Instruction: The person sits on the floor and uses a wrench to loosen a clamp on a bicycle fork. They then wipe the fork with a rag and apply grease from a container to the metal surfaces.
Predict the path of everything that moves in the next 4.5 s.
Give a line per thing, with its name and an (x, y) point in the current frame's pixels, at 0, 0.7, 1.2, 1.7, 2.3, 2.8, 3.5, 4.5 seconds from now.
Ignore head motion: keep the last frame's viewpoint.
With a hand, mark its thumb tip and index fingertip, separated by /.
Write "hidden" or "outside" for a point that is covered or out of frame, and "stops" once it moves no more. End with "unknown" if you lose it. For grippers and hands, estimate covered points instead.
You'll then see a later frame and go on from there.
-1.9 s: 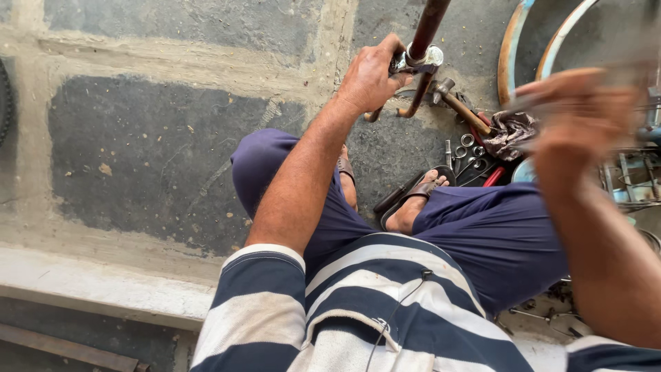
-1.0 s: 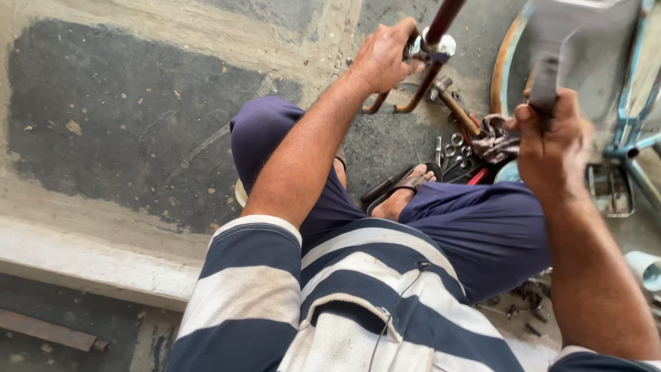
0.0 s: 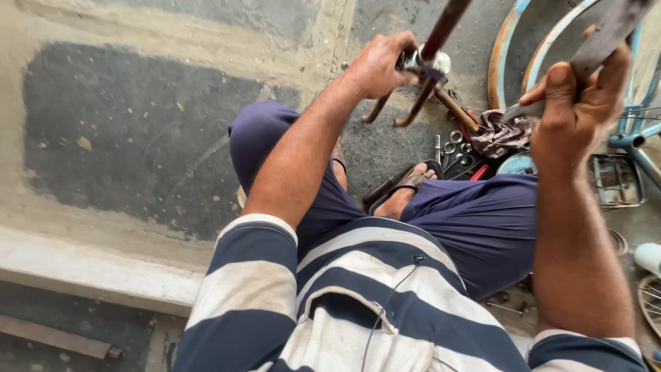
rusty maroon bicycle fork with chrome crown: (424, 63) (424, 87) (376, 99) (397, 82) (402, 81) (402, 77) (395, 81) (394, 59)
large double open-ended steel wrench: (589, 57) (466, 112) (450, 112) (479, 117) (540, 170) (433, 120) (592, 160) (502, 87)
left hand: (413, 79)/(413, 58) (467, 66)/(463, 36) (404, 126)/(364, 62) (415, 102)/(385, 59) (418, 101)/(391, 57) (416, 98)/(388, 55) (412, 97)/(384, 54) (411, 85)/(396, 46)
right hand: (550, 69)/(564, 55) (446, 147)/(454, 117) (437, 161)/(449, 125) (458, 163)/(476, 130) (449, 157)/(451, 141) (450, 158)/(450, 145) (494, 151)/(500, 143) (468, 105)/(475, 103)

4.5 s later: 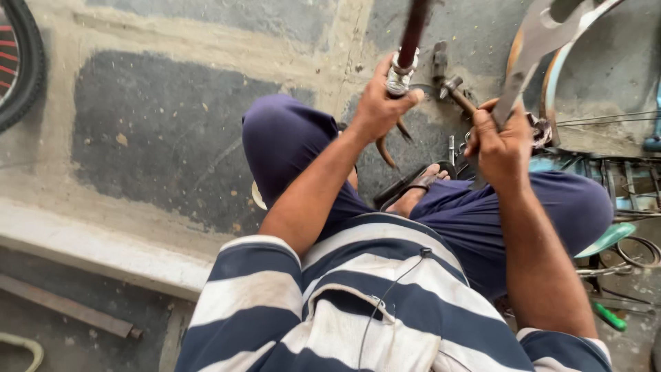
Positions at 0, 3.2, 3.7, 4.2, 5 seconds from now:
rusty maroon bicycle fork with chrome crown: (402, 70) hidden hidden hidden (402, 105)
large double open-ended steel wrench: (509, 98) (605, 241) (584, 244) (500, 160) (620, 231)
right hand: (475, 115)/(482, 113) (452, 168)/(447, 157) (429, 168)/(432, 164) (429, 157)/(434, 156) (463, 179)/(467, 170)

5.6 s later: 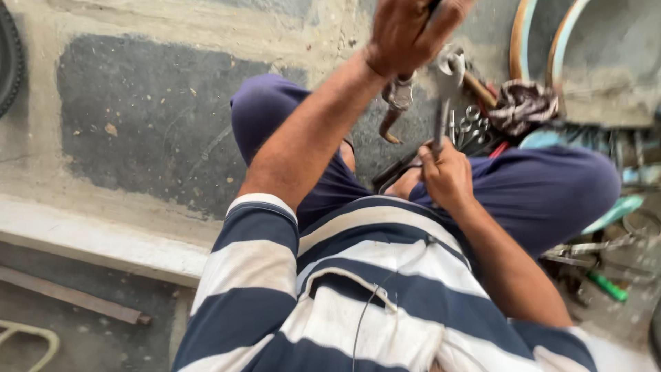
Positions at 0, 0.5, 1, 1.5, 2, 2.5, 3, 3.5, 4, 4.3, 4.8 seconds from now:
rusty maroon bicycle fork with chrome crown: (393, 74) (382, 65) (353, 52) (360, 53) (369, 56) (389, 15) (383, 20) (387, 20) (378, 33) outside outside
large double open-ended steel wrench: (441, 122) (505, 90) (485, 91) (492, 93) (452, 87) (485, 85) (503, 87) (502, 89) (486, 79) (463, 115) (444, 83)
right hand: (435, 155)/(440, 153) (466, 105)/(473, 109) (453, 121)/(460, 120) (457, 121)/(468, 120) (438, 112)/(462, 116) (450, 109)/(457, 121) (457, 111)/(470, 124) (457, 112)/(468, 123) (459, 94)/(461, 103) (452, 117)/(448, 111) (436, 125)/(451, 88)

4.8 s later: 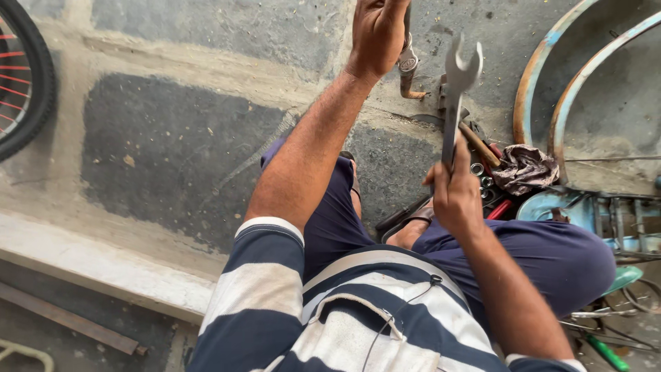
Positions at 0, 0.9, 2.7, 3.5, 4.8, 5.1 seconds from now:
rusty maroon bicycle fork with chrome crown: (407, 54) (397, 45) (432, 47) (436, 17) (425, 21) (433, 6)
large double open-ended steel wrench: (450, 129) (463, 81) (387, 154) (393, 171) (460, 88) (478, 108)
left hand: outside/(399, 22) outside outside/(425, 9) outside outside outside
right hand: (442, 167)/(457, 135) (451, 119)/(455, 110) (390, 179)/(385, 167) (394, 187)/(391, 181) (453, 116)/(456, 121) (465, 145)/(466, 138)

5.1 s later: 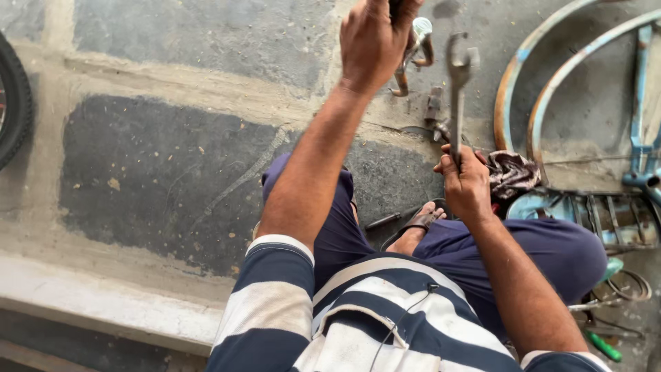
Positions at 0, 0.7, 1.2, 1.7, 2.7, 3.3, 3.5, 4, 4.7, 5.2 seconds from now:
rusty maroon bicycle fork with chrome crown: (415, 37) (428, 57) (425, 58) (432, 48) (415, 27) (418, 39) (414, 43) (375, 51) (350, 74) (385, 78)
large double open-ended steel wrench: (455, 126) (634, 186) (631, 154) (465, 135) (496, 88) (625, 128) (568, 143) (461, 149) (469, 164) (433, 126)
left hand: (415, 7)/outside (435, 23)/outside (434, 29)/outside (433, 23)/outside (421, 14)/outside (422, 15)/outside (425, 19)/outside outside outside (402, 20)/outside
right hand: (446, 160)/(446, 154) (545, 154)/(536, 148) (518, 124)/(509, 127) (447, 159)/(449, 152) (477, 101)/(493, 91) (527, 111)/(518, 97) (494, 103)/(483, 96) (442, 158)/(445, 157) (463, 168)/(463, 153) (422, 165)/(423, 145)

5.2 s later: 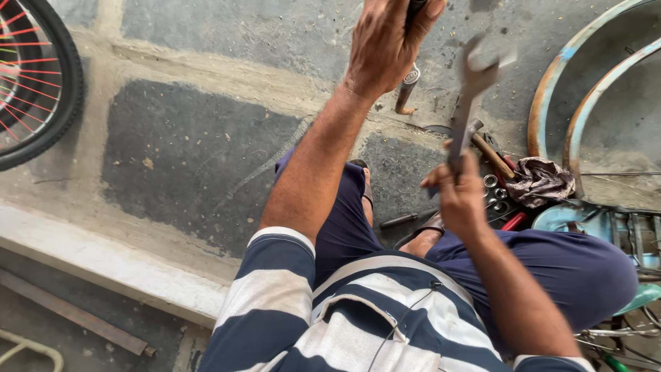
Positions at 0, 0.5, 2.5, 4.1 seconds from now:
rusty maroon bicycle fork with chrome crown: (410, 72) hidden (392, 72) hidden
large double open-ended steel wrench: (461, 124) (434, 121) (454, 92) (467, 106)
right hand: (445, 165)/(447, 144) (428, 135)/(429, 131) (455, 104)/(456, 111) (450, 139)/(454, 133)

